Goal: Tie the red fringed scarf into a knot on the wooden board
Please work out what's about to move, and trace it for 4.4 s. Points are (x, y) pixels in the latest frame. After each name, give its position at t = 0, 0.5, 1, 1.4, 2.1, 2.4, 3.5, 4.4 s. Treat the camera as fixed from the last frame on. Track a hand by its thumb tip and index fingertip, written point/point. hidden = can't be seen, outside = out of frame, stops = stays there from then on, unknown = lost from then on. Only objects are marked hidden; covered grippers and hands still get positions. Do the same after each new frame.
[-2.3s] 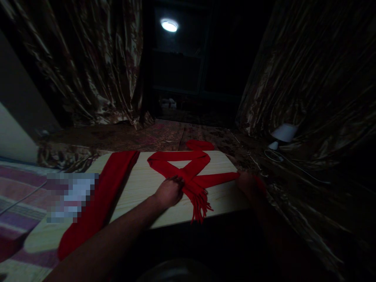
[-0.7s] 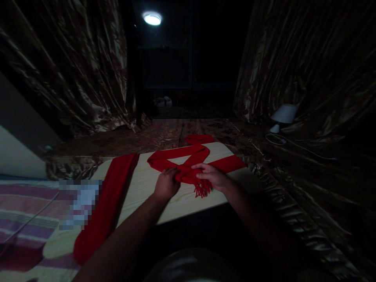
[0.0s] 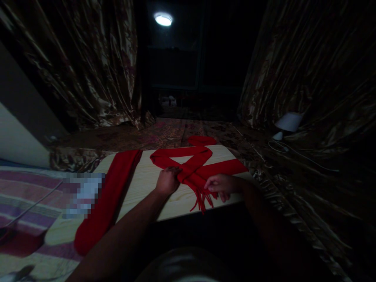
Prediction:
red fringed scarf: (190, 168) (190, 168) (189, 166) (189, 165) (190, 176) (187, 170) stops
left hand: (177, 178)/(182, 170) (172, 169)/(170, 170) (179, 173)/(174, 168) (184, 177)/(176, 164) (184, 170)/(182, 162) (184, 174)/(182, 166) (167, 161)/(158, 151) (170, 160)/(164, 152)
right hand: (207, 192)/(206, 190) (202, 173)/(201, 174) (184, 184)/(184, 180) (189, 179)/(182, 176) (187, 166)/(186, 161) (186, 173)/(189, 165) (201, 160)/(200, 151) (195, 156)/(200, 150)

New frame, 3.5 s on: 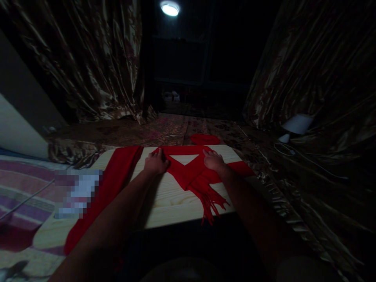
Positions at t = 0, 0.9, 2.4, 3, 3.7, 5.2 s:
right hand: (205, 160)/(204, 150) (198, 156)/(204, 149) (194, 169)/(194, 171) (215, 164)/(210, 162) (199, 185)/(199, 178) (228, 188)/(228, 187)

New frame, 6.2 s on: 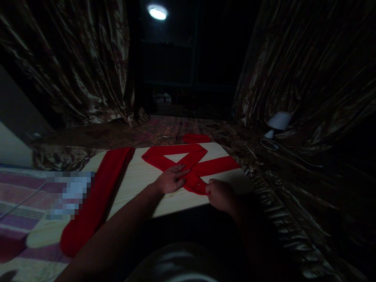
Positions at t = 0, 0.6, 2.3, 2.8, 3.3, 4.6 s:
red fringed scarf: (188, 163) (188, 163) (189, 162) (185, 164) (182, 157) (179, 159)
left hand: (185, 180)/(189, 170) (185, 180)/(189, 170) (186, 180)/(189, 169) (176, 172)/(182, 159) (158, 156)/(165, 154) (155, 160)/(154, 155)
right hand: (211, 194)/(208, 197) (201, 192)/(204, 195) (229, 148)/(235, 143) (186, 142)/(192, 131) (157, 168)/(160, 149) (171, 178)/(175, 165)

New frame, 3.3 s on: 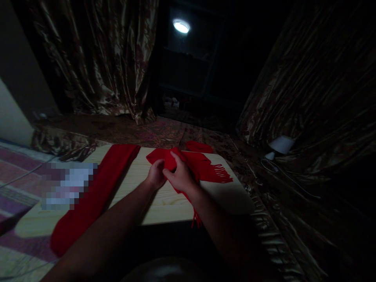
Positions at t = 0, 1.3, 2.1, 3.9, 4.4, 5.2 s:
red fringed scarf: (189, 164) (184, 166) (188, 172) (179, 178) (187, 184) (190, 185)
left hand: (166, 160)/(172, 159) (161, 163)/(160, 157) (170, 177)/(178, 171) (145, 149)/(142, 146) (169, 183)/(169, 171) (184, 202)/(189, 192)
right hand: (164, 172)/(170, 153) (174, 185)/(179, 171) (169, 198)/(174, 178) (185, 188)/(189, 183) (207, 170)/(208, 167) (204, 174)/(206, 170)

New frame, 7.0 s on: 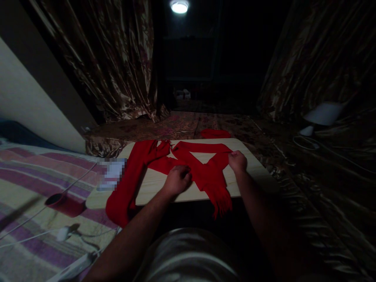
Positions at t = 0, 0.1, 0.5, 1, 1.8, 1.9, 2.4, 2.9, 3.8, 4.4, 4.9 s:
red fringed scarf: (206, 171) (205, 171) (205, 170) (204, 170) (202, 170) (201, 170) (204, 170) (207, 163) (202, 165) (202, 159) (198, 162)
left hand: (189, 174)/(191, 171) (189, 174)/(192, 171) (189, 174)/(192, 171) (189, 174)/(191, 170) (160, 159)/(155, 158) (161, 158)/(157, 158) (190, 155)/(189, 153) (195, 156)/(195, 159) (181, 164)/(181, 160) stops
right hand: (230, 155)/(230, 156) (230, 155)/(230, 155) (230, 155)/(230, 155) (230, 155)/(230, 156) (230, 155)/(229, 156) (229, 155)/(229, 155) (215, 153)/(214, 151) (218, 157)/(218, 153) (219, 163)/(222, 164) (199, 173)/(193, 166) (205, 158)/(199, 153)

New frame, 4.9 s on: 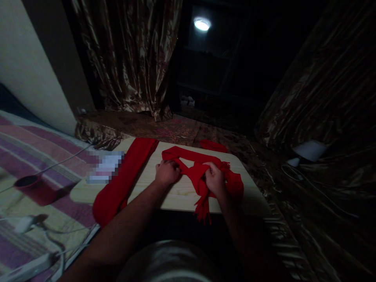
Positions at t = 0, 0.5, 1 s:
red fringed scarf: (199, 172) (223, 168) (212, 171)

